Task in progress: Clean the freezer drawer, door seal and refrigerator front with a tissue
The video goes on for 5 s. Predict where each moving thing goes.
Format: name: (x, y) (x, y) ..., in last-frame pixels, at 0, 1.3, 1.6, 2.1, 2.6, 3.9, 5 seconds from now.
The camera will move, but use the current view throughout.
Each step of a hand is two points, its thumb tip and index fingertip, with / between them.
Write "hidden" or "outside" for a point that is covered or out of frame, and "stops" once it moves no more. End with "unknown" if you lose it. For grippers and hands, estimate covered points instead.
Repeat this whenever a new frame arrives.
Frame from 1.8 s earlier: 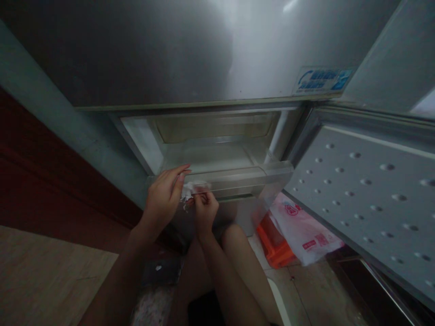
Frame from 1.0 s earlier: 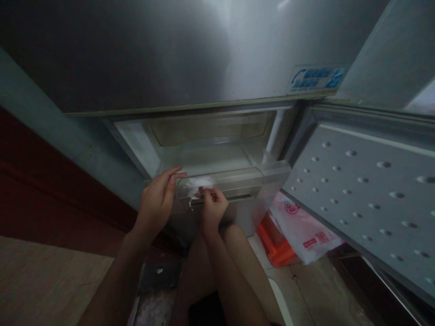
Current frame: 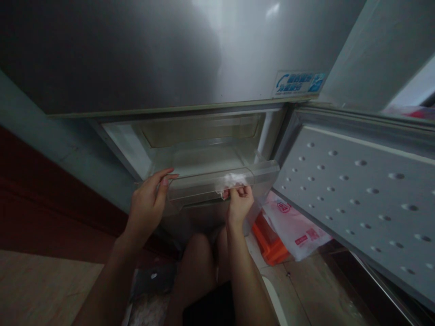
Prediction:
white tissue: (234, 182) (192, 189) (228, 181) (238, 182) (236, 177) (220, 185) (236, 178)
right hand: (231, 187)/(235, 185) (198, 189)/(196, 194) (232, 183)/(232, 187) (244, 186)/(245, 189) (240, 179)/(241, 182) (223, 187)/(222, 189) (240, 184)/(242, 185)

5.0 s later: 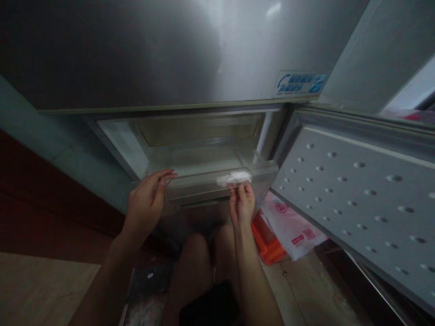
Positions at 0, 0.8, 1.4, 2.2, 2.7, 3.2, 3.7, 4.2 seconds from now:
white tissue: (235, 178) (205, 188) (234, 201) (249, 203) (261, 194) (255, 187) (246, 174) (240, 161)
clear plastic freezer drawer: (206, 177) (206, 177) (206, 177) (206, 177) (206, 177) (204, 175) (204, 163) (203, 148)
left hand: (165, 179)/(174, 173) (165, 179)/(173, 173) (167, 180)/(173, 173) (181, 216)/(184, 206) (179, 211)/(176, 200) (179, 205)/(176, 194) (181, 182)/(179, 177) (181, 165)/(183, 162)
right hand: (239, 184)/(240, 185) (212, 191)/(210, 193) (237, 206)/(236, 205) (255, 206)/(252, 206) (267, 196)/(264, 195) (258, 189)/(258, 182) (251, 174)/(251, 168) (245, 161)/(246, 156)

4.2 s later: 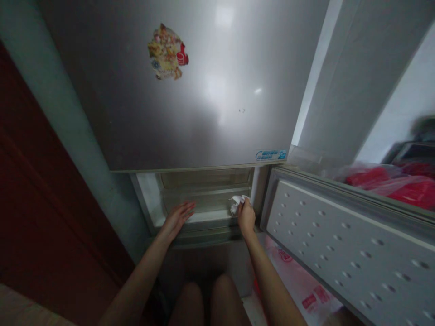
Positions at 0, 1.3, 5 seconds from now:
white tissue: (238, 203) (225, 211) (324, 200)
left hand: (188, 206)/(190, 203) (217, 238)/(220, 233) (316, 199)/(314, 195)
right hand: (242, 203)/(243, 198) (231, 216)/(228, 210) unknown

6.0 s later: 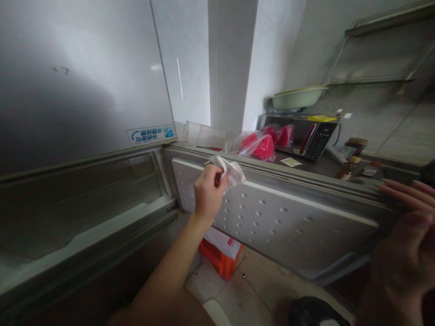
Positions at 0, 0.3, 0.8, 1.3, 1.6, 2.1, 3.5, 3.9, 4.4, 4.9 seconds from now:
white tissue: (230, 172) (311, 202) (173, 154) (316, 204) outside (248, 187) (392, 278) outside (188, 179) (172, 172)
left hand: (224, 174)/(224, 177) (298, 205)/(300, 212) (172, 154)/(171, 158) (303, 202)/(305, 211) outside (239, 186)/(237, 191) (375, 289)/(377, 285) (407, 313)/(418, 313) (193, 182)/(188, 181) (175, 171)/(172, 174)
right hand: outside/(390, 188) outside/(399, 200) outside/(418, 219) outside outside unknown

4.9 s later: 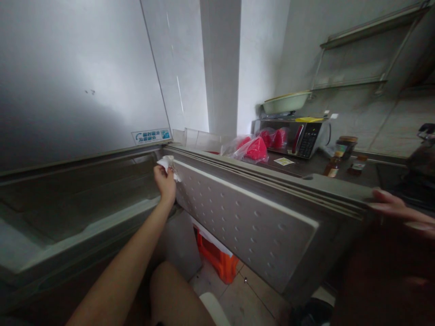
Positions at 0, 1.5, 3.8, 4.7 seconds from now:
white tissue: (168, 166) (309, 238) (170, 184) (318, 261)
left hand: (170, 165)/(168, 168) (291, 235)/(303, 236) (173, 185)/(170, 184) (303, 261)/(305, 259)
right hand: outside/(412, 233) (390, 227)/(389, 205) (378, 241)/(359, 210) (383, 247)/(369, 216)

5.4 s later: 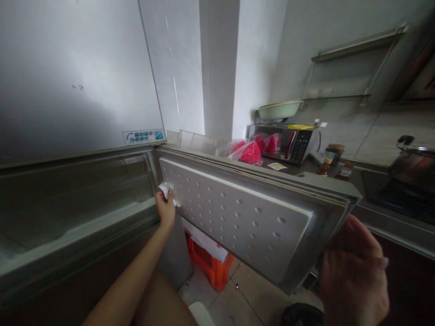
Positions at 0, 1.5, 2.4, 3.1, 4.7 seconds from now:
white tissue: (168, 192) (175, 201) (287, 272) (292, 289) (168, 206)
left hand: (171, 193)/(168, 193) (178, 203)/(175, 200) (274, 271)/(277, 271) (284, 290)/(279, 289) (169, 205)/(168, 201)
right hand: (372, 249)/(353, 222) (398, 254)/(352, 223) (390, 249)/(350, 222) (387, 247)/(351, 221) (389, 250)/(353, 228)

